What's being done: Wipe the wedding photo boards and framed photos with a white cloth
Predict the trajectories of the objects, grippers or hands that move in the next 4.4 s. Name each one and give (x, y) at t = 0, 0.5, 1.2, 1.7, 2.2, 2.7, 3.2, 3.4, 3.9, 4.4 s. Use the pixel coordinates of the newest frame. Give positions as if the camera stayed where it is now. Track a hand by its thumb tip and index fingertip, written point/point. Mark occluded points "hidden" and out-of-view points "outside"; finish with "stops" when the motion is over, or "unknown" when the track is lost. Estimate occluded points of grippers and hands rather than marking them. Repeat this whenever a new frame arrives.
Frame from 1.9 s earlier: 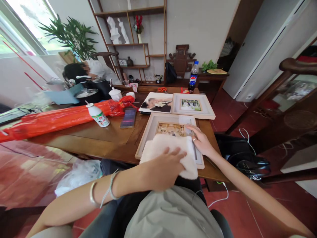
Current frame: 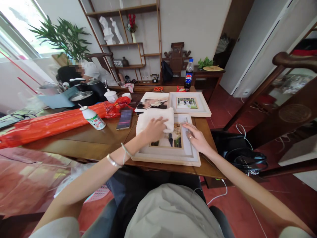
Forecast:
white cloth: (155, 122) (168, 143) (166, 151) (144, 119) (151, 146) (144, 118) (139, 149) (141, 135) (145, 127) (146, 134)
left hand: (161, 126)/(166, 126) (180, 159)/(182, 155) (175, 166)/(177, 164) (150, 129)/(154, 129) (153, 161)/(162, 162) (146, 127)/(153, 127) (145, 163)/(153, 160) (149, 144)/(154, 141) (150, 136)/(155, 137) (152, 147)/(157, 145)

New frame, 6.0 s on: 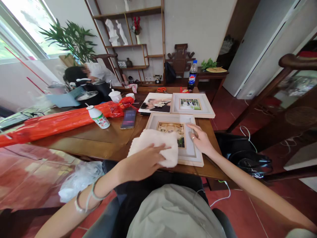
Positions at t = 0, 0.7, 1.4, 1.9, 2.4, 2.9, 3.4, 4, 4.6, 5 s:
white cloth: (154, 148) (168, 118) (171, 142) (180, 118) (156, 116) (148, 153) (150, 115) (152, 154) (152, 117) (173, 156)
left hand: (160, 163)/(162, 169) (174, 127)/(177, 126) (177, 155)/(180, 154) (187, 123)/(186, 124) (159, 125)/(162, 126) (153, 160)/(155, 165) (149, 125)/(156, 123) (156, 167)/(160, 167) (160, 126)/(161, 123) (183, 174)/(184, 169)

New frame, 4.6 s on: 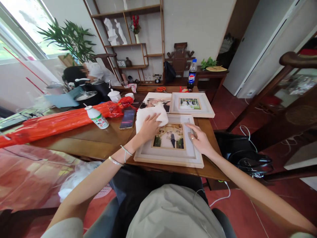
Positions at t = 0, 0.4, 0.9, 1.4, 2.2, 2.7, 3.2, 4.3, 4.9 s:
white cloth: (151, 118) (172, 156) (158, 118) (176, 155) (178, 118) (143, 118) (143, 150) (147, 143) (156, 126)
left hand: (159, 126)/(160, 124) (182, 175)/(183, 170) (168, 126)/(169, 123) (190, 167)/(188, 166) (177, 126)/(183, 127) (146, 124)/(153, 126) (146, 161)/(155, 160) (156, 156)/(158, 154) (164, 137)/(165, 136)

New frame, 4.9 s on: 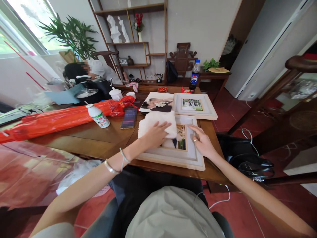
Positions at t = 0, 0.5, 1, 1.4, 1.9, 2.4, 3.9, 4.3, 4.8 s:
white cloth: (158, 127) (163, 138) (167, 128) (173, 152) (174, 120) (178, 160) (156, 149) (148, 116) (151, 156)
left hand: (165, 139)/(166, 137) (173, 152)/(173, 149) (176, 140)/(177, 138) (182, 167)/(181, 164) (180, 131)/(181, 130) (192, 177)/(190, 172) (150, 160)/(162, 166) (148, 125)/(157, 124) (160, 171)/(163, 169)

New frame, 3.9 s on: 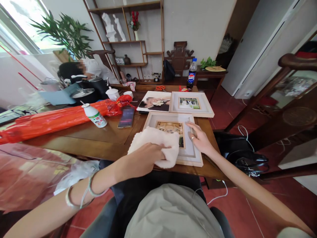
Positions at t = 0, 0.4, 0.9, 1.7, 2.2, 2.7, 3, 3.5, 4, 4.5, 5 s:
white cloth: (154, 147) (146, 115) (150, 154) (149, 133) (157, 130) (163, 132) (169, 151) (175, 117) (170, 129) (172, 154) (147, 130)
left hand: (149, 158)/(160, 163) (146, 124)/(155, 123) (158, 168)/(161, 166) (159, 144)/(159, 144) (166, 141)/(167, 138) (174, 145)/(173, 143) (180, 165)/(179, 163) (172, 128)/(181, 126) (175, 139)/(179, 139) (181, 170)/(183, 169) (147, 139)/(155, 138)

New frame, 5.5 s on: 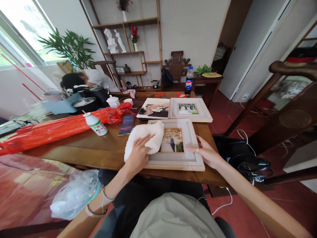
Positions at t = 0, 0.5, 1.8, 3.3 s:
framed wedding photo with golden tones: (170, 141) (180, 147) (191, 103) (187, 104)
left hand: (144, 154)/(153, 153) (140, 150)/(142, 158) (144, 152)/(146, 162) (144, 152)/(145, 162)
right hand: (189, 148)/(190, 135) (205, 153)/(203, 142) (207, 105)/(206, 102) (201, 101)/(200, 97)

